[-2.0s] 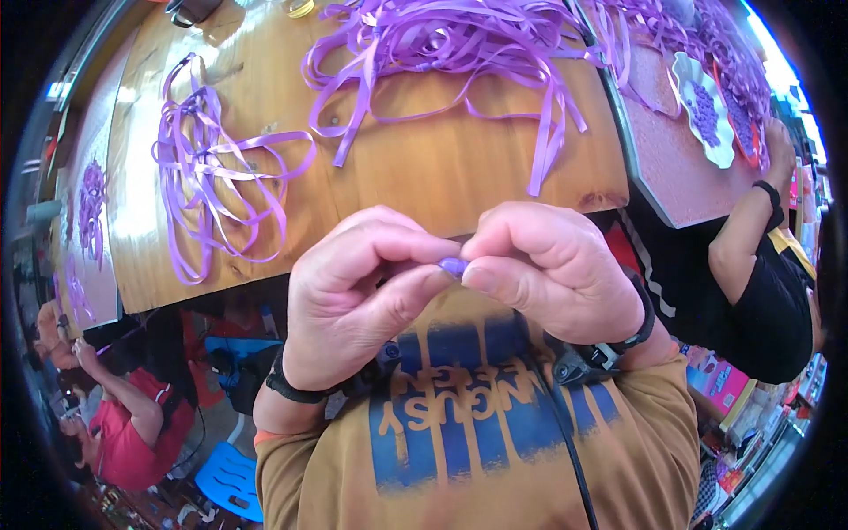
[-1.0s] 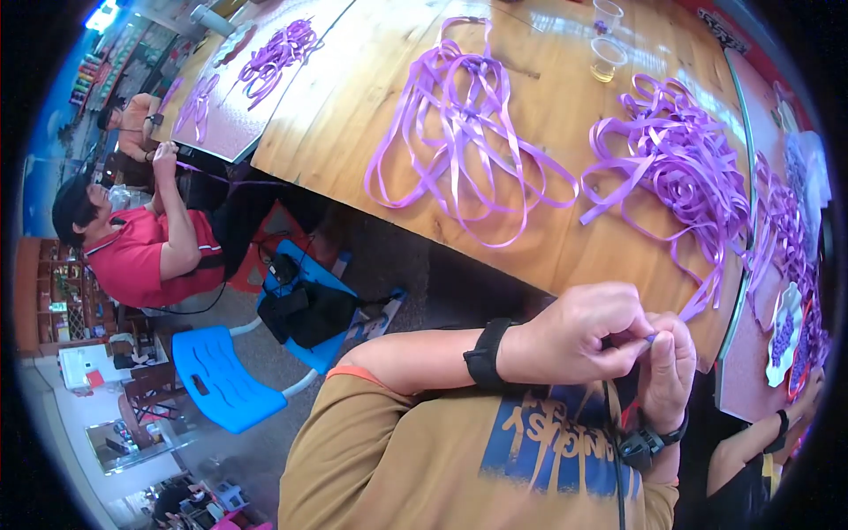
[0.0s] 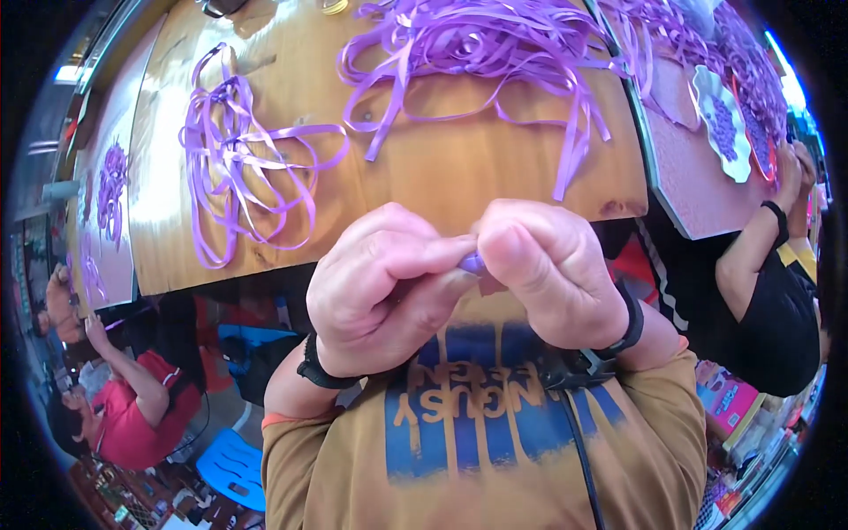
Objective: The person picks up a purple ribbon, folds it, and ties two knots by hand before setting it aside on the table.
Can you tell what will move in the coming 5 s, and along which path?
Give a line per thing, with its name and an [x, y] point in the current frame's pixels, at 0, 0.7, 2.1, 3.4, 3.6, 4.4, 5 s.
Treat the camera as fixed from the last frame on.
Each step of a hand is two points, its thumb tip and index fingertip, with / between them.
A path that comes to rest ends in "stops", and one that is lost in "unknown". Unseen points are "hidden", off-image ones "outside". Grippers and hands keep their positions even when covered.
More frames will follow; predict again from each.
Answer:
purple ribbon with beads: [472, 264] hidden [362, 172] [240, 165] [240, 165] hidden hidden
purple ribbon with beads: hidden hidden hidden [479, 165] [486, 169] [518, 258] [434, 187]
left hand: [464, 271]/[470, 245] [472, 257]/[474, 246] [155, 235]/[173, 188] [362, 151]/[349, 143] [413, 135]/[404, 120] [468, 269]/[476, 254] [378, 227]/[374, 233]
right hand: [496, 238]/[476, 280] [484, 243]/[471, 265] [609, 127]/[585, 191] [516, 232]/[511, 188] [527, 236]/[526, 196] [572, 257]/[566, 246] [520, 178]/[500, 133]

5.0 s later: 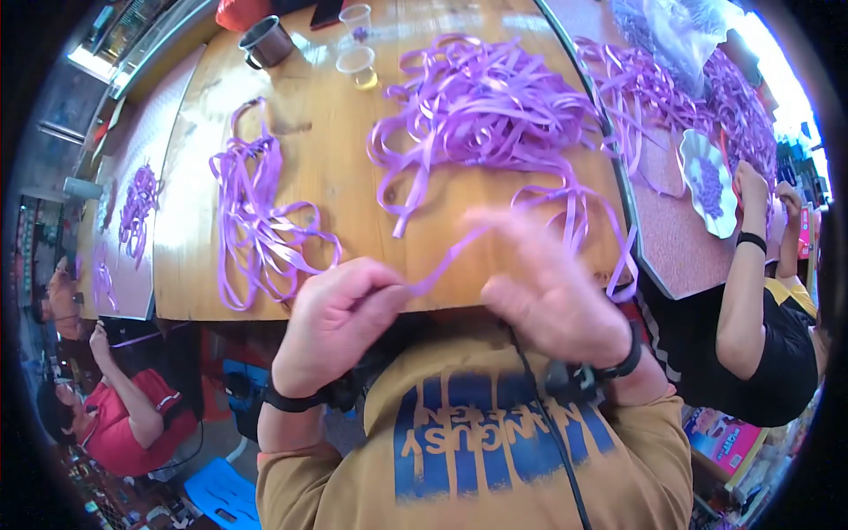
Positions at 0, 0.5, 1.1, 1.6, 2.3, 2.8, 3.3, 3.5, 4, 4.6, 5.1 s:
purple ribbon with beads: [444, 262] [501, 286] [578, 251] [513, 295] [484, 318] [480, 309] [471, 317] [546, 255] [554, 247] [543, 254] [545, 253]
left hand: [399, 291]/[394, 296] [351, 65]/[339, 56] [356, 65]/[341, 59] [491, 290]/[483, 267] [465, 314]/[461, 307] [442, 302]/[434, 288] [458, 327]/[451, 327] [442, 318]/[446, 320] [468, 314]/[466, 315] [480, 323]/[481, 305] [481, 315]/[475, 304]
right hand: [510, 260]/[497, 224] [525, 291]/[516, 294] [597, 260]/[591, 261] [541, 295]/[537, 296] [491, 335]/[476, 291] [498, 314]/[499, 300] [489, 314]/[490, 303] [468, 331]/[471, 320] [488, 314]/[487, 296] [512, 317]/[498, 301] [510, 309]/[509, 299]

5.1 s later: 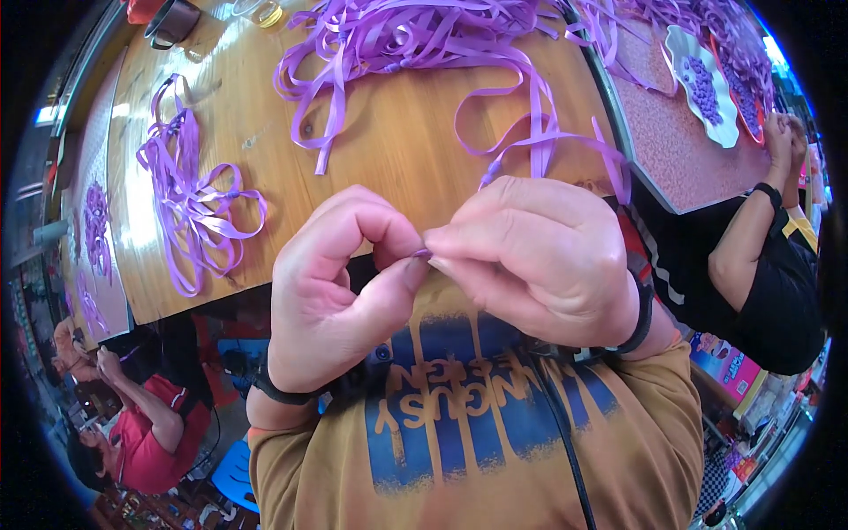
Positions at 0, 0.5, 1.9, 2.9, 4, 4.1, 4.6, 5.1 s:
left hand: [417, 263]/[405, 250] [417, 242]/[434, 227] [426, 266]/[427, 240] [409, 277]/[409, 267] [414, 264]/[412, 253] [413, 261]/[413, 248] [413, 262]/[404, 255] [439, 275]/[428, 277]
right hand: [455, 250]/[445, 239] [469, 232]/[473, 229] [467, 239]/[459, 234] [447, 276]/[444, 267] [459, 252]/[454, 257] [461, 253]/[453, 257] [453, 265]/[443, 254] [463, 263]/[459, 256]

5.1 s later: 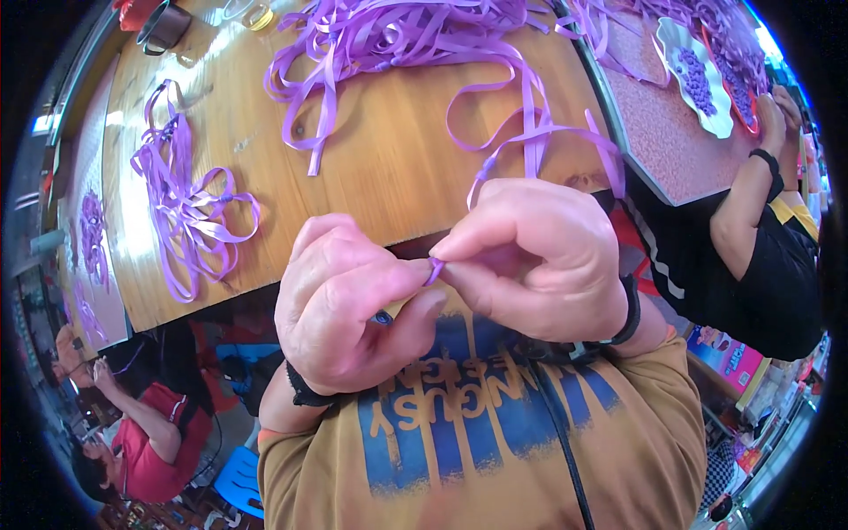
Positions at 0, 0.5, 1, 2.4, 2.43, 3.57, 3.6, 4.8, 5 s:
purple ribbon with beads: [488, 166] [503, 162] [502, 160] [552, 138] [550, 141] [545, 144] [547, 145] [500, 265] [484, 286]
left hand: [431, 273]/[419, 274] [404, 272]/[389, 258] [413, 254]/[417, 243] [401, 181]/[409, 167] [397, 183]/[405, 170] [415, 326]/[413, 337] [415, 327]/[414, 336] [345, 305]/[348, 298] [339, 314]/[346, 308]
right hand: [454, 260]/[449, 252] [444, 256]/[448, 253] [465, 246]/[463, 241] [456, 183]/[457, 166] [457, 187]/[458, 170] [486, 326]/[492, 311] [486, 328]/[492, 313] [758, 163]/[740, 154] [789, 173]/[778, 168]

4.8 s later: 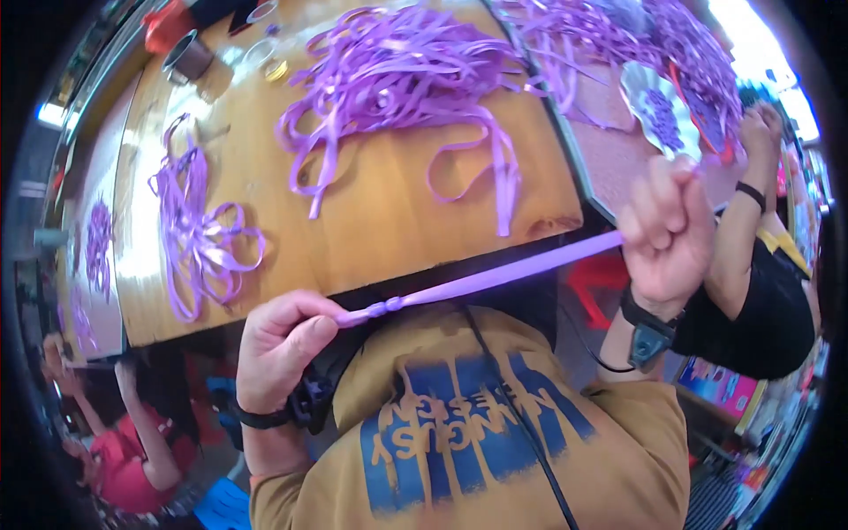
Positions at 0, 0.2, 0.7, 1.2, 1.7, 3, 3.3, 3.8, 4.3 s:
purple ribbon with beads: [464, 285] [449, 300] [473, 262] [496, 243] [515, 235] [527, 230] [370, 271] [516, 207] [522, 221]
left hand: [337, 323]/[341, 320] [332, 329]/[338, 325] [297, 318]/[298, 321] [264, 329]/[271, 338] [243, 341]/[248, 348] [366, 303]/[371, 306] [301, 289]/[299, 281] [365, 313]/[356, 267] [347, 294]/[342, 304]
right hand: [702, 177]/[680, 172] [733, 176]/[717, 174] [724, 155]/[715, 169] [684, 143]/[673, 141] [706, 138]/[693, 130] [402, 302]/[400, 297] [394, 276]/[387, 267] [389, 294]/[391, 288] [390, 300]/[394, 289]

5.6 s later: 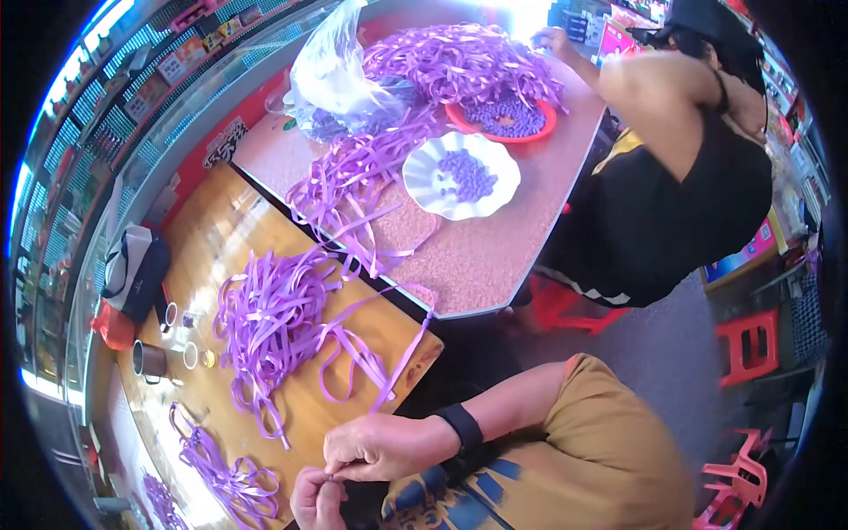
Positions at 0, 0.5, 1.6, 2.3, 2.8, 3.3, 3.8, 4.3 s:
purple ribbon with beads: [398, 374] [386, 391] [333, 454] [339, 436] [350, 436] [347, 445] [385, 411] [322, 447]
left hand: [332, 481]/[338, 485] [358, 496]/[357, 493] [333, 509]/[328, 505] [331, 499]/[331, 491] [339, 499]/[334, 497] [330, 504]/[320, 500] [329, 519]/[333, 522] [221, 518]/[230, 518]
right hand: [343, 480]/[340, 473] [360, 497]/[359, 494] [341, 501]/[319, 507] [341, 485]/[321, 494] [346, 494]/[336, 491] [348, 495]/[341, 494] [361, 501]/[353, 497] [396, 401]/[387, 387]

